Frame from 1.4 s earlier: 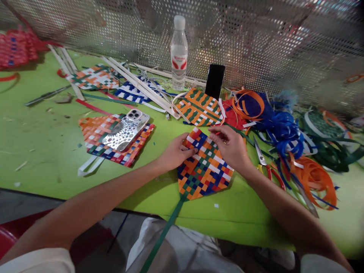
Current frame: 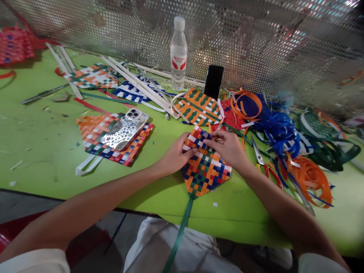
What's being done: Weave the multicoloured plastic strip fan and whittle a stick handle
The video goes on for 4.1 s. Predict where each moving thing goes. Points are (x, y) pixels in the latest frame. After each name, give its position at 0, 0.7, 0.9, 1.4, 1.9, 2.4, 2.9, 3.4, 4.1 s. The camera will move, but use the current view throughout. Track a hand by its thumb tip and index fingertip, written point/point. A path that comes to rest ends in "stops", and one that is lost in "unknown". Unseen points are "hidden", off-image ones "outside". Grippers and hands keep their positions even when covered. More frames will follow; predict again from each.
left hand: (202, 148)/(199, 139) (200, 149)/(197, 141) (200, 148)/(197, 141) (202, 151)/(201, 144) (198, 150)/(198, 146) stops
right hand: (202, 140)/(208, 141) (199, 147)/(206, 150) (207, 139)/(211, 143) (207, 136)/(210, 138) (205, 140)/(210, 145) (201, 144)/(207, 150) (204, 141)/(204, 147) (207, 138)/(207, 133) (203, 142)/(209, 129)

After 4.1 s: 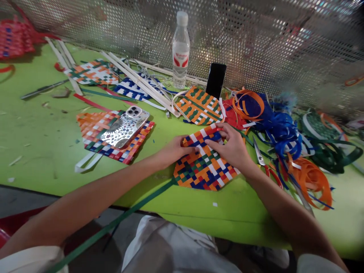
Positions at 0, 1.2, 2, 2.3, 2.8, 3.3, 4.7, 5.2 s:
multicoloured woven fan with long green strip: (205, 159) (205, 160) (204, 162) (203, 160) (201, 161) (201, 162) (202, 163) (203, 180)
left hand: (201, 151)/(198, 144) (200, 151)/(197, 149) (200, 151)/(198, 150) (200, 150)/(198, 148) (201, 149)/(196, 150) (201, 147)/(197, 147) (197, 134)/(195, 140) (201, 154)/(199, 149)
right hand: (205, 141)/(210, 128) (204, 145)/(208, 133) (203, 147)/(206, 134) (200, 144)/(206, 135) (212, 139)/(212, 141) (212, 137)/(219, 142) (225, 131)/(224, 130) (212, 154)/(213, 150)

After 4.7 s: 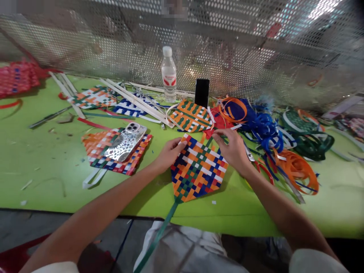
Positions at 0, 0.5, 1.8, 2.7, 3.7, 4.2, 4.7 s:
multicoloured woven fan with long green strip: (198, 166) (200, 181) (208, 173) (207, 180) (209, 171) stops
left hand: (190, 141)/(190, 146) (196, 158)/(194, 154) (209, 154)/(204, 153) (209, 163)/(201, 157) (208, 163)/(207, 157) stops
right hand: (214, 135)/(213, 135) (206, 157)/(207, 153) (213, 155)/(205, 148) (210, 155)/(214, 160) (206, 157)/(212, 154) (212, 151)/(214, 152) (210, 152)/(212, 155)

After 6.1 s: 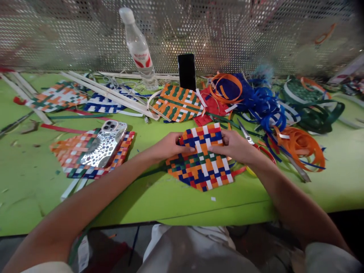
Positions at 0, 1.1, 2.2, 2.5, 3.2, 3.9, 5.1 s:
multicoloured woven fan with long green strip: (202, 158) (202, 159) (200, 161) (200, 159) (198, 159) (194, 163) (195, 160)
left hand: (198, 153)/(196, 145) (200, 152)/(196, 145) (201, 155)/(199, 147) (201, 155)/(198, 145) (198, 151)/(197, 148) (197, 151)/(191, 151) (189, 158)/(196, 151)
right hand: (206, 148)/(205, 139) (202, 149)/(203, 143) (197, 150)/(203, 144) unknown

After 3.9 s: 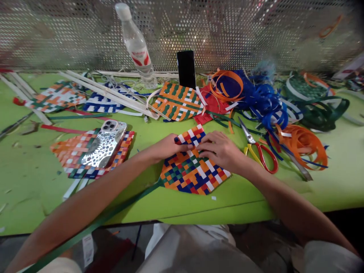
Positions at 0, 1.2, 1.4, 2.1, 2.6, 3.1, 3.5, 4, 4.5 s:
multicoloured woven fan with long green strip: (194, 163) (196, 159) (196, 159) (198, 159) (201, 162) stops
left hand: (198, 151)/(192, 150) (189, 157)/(197, 150) (193, 157)/(197, 151) (198, 159)/(202, 146) (205, 157)/(205, 143) (204, 155)/(201, 149) (205, 159)/(201, 150) (204, 158)/(200, 151) (203, 149)/(204, 150)
right hand: (201, 152)/(197, 149) (212, 139)/(204, 141) (214, 145)/(203, 144) (216, 145)/(205, 143) (214, 137)/(215, 130) (214, 135)/(209, 136) (211, 139)/(209, 137) stops

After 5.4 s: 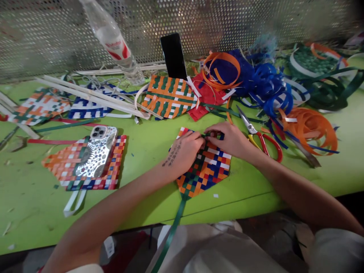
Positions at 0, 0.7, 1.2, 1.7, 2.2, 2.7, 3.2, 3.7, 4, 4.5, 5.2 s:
left hand: (196, 143)/(203, 146) (193, 143)/(202, 146) (194, 145)/(202, 146) (197, 144)/(204, 145) (198, 144)/(203, 145) (202, 146)/(199, 141) stops
right hand: (207, 137)/(204, 134) (210, 138)/(204, 135) (210, 136)/(207, 138) (210, 138)/(208, 140) (209, 140)/(209, 140) (207, 139)/(206, 139) (206, 140)/(207, 139) (205, 143)/(208, 140) (208, 136)/(209, 137) (209, 138)/(209, 136) (209, 138)/(202, 135)

